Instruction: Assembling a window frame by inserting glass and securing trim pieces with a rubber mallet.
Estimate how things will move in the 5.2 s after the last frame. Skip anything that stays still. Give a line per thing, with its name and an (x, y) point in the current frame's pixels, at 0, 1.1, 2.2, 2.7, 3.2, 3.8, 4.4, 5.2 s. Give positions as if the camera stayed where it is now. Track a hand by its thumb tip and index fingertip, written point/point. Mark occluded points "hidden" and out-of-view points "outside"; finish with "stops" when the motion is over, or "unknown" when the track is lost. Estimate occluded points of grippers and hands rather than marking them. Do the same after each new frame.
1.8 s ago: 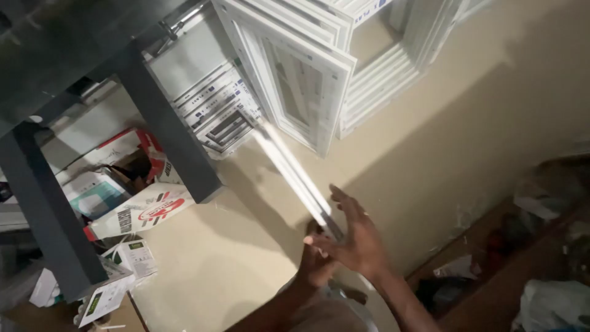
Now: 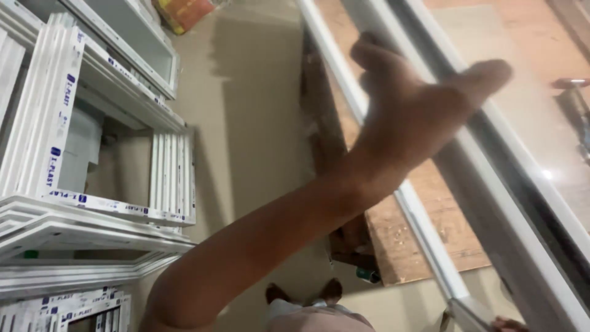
white PVC window frame: (452, 175) (386, 129) (388, 132) (398, 132) (396, 125) stops
wooden-handled chisel: hidden outside outside outside outside (521, 57) (508, 85) (497, 79)
left hand: (493, 77)/(430, 52) (361, 128)/(355, 135) (330, 105)/(317, 98) (331, 110)/(316, 101) (388, 59)/(370, 13) outside (582, 56)/(557, 58) (541, 60)/(525, 62)
right hand: (489, 331)/(482, 315) (432, 272)/(452, 242) (520, 175)/(539, 161) unknown

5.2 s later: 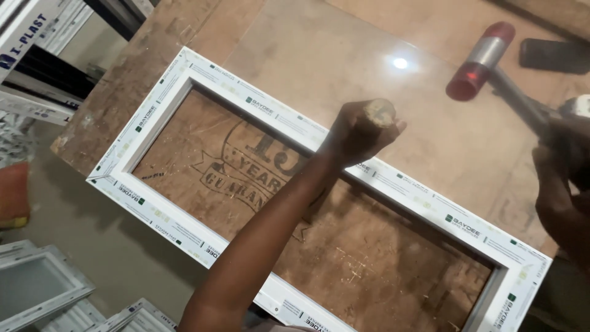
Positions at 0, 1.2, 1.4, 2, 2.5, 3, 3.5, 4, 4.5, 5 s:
red-tipped mallet: (516, 100) (538, 151) (506, 119) (472, 109) (434, 141) (442, 123) (388, 244) (376, 269) stops
wooden-handled chisel: (372, 123) (385, 116) (388, 114) (383, 118) (392, 126) (386, 121) (327, 188) (321, 217) stops
long white trim strip: (341, 168) (341, 168) (341, 168) (341, 168) (341, 168) (341, 168) (341, 168) (364, 163) (360, 160) (356, 169)
left hand: (402, 123)/(387, 128) (402, 119)/(395, 123) (401, 116)/(397, 122) (396, 124)/(393, 121) (403, 129)/(397, 132) (405, 126)/(396, 131) (382, 213)/(371, 186) (357, 185)/(368, 158) (363, 179)/(362, 168) (363, 184)/(367, 165)
right hand: (539, 157)/(546, 138) (543, 202)/(553, 182) (537, 183)/(538, 145) (513, 171)/(498, 130) (438, 162)/(432, 146) (445, 153)/(441, 158) (402, 273)/(392, 237) (387, 201)/(393, 179) (379, 173)/(383, 173) (372, 163)/(381, 175)

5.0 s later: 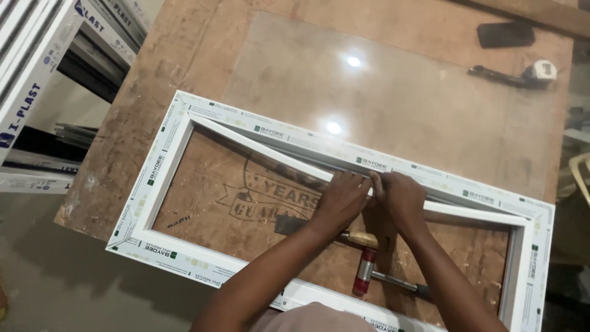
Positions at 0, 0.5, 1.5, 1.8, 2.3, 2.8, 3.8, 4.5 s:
red-tipped mallet: (392, 281) (392, 281) (392, 281) (392, 281) (404, 278) (504, 325) hidden outside
wooden-handled chisel: (332, 233) (332, 233) (336, 223) (333, 220) (558, 189) outside outside (572, 212)
long white trim strip: (355, 183) (361, 182) (410, 126) (395, 123) (365, 144) stops
left hand: (368, 198)/(368, 179) (360, 172)/(363, 162) (374, 221)/(377, 196) (359, 227)/(369, 213) (570, 223)/outside outside outside outside
right hand: (371, 175)/(380, 184) (362, 194)/(372, 195) (401, 135)/(404, 123) (412, 146)/(417, 136) (411, 289)/(410, 278) outside unknown

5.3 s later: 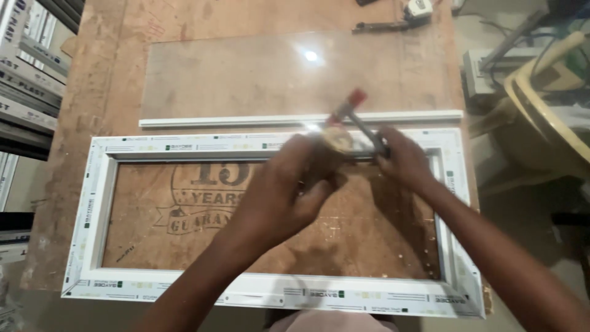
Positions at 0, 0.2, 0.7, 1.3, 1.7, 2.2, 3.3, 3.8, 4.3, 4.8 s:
red-tipped mallet: (364, 129) (354, 96) (470, 245) outside outside outside outside outside outside outside
wooden-handled chisel: (323, 155) (328, 154) (396, 205) (444, 249) (462, 243) (459, 266) (477, 287) (476, 294) (481, 280) (481, 313)
short white trim strip: (360, 155) (326, 115) (319, 122) stops
left hand: (338, 179)/(328, 147) (341, 178)/(342, 138) (431, 236)/(416, 232) (480, 281)/(455, 276) (493, 275)/(471, 273) (487, 300)/(468, 296) (494, 319)/(490, 311) (488, 324)/(495, 311) (498, 312)/(493, 299) outside/(508, 326)
right hand: (379, 154)/(382, 144) (368, 120)/(372, 106) (436, 250)/(456, 251) outside outside outside outside outside outside (385, 305)/(403, 324)

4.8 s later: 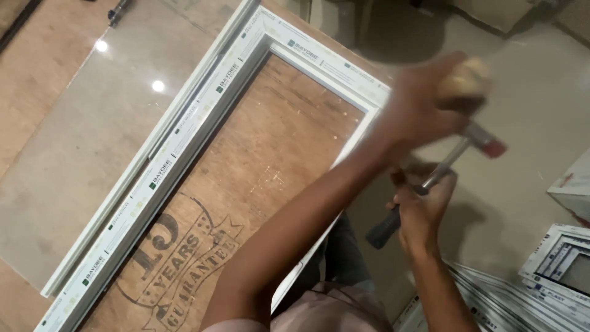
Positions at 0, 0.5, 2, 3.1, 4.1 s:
red-tipped mallet: (442, 171) (405, 163) (361, 151) (157, 330) outside
wooden-handled chisel: (452, 90) (403, 150) (357, 143) outside outside
long white trim strip: hidden (285, 264) (178, 169) stops
left hand: (481, 109)/(476, 75) (390, 168)/(363, 125) (267, 143)/(250, 106) outside outside
right hand: (398, 169)/(422, 164) (387, 172)/(394, 171) (338, 173)/(357, 150) outside/(180, 329) outside

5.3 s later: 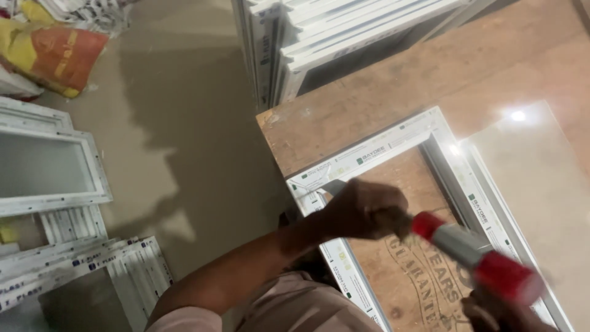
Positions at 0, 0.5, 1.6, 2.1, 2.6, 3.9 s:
red-tipped mallet: hidden (474, 203) (511, 190) (494, 76) (490, 61) outside
wooden-handled chisel: (373, 210) (358, 157) (454, 176) (443, 102) (422, 102) (422, 102)
short white trim strip: (378, 161) (378, 161) (396, 181) (420, 198) (400, 177) outside
left hand: (405, 218)/(397, 214) (383, 172)/(382, 159) (407, 200)/(401, 174) (420, 221)/(421, 195) (427, 193)/(430, 174) outside

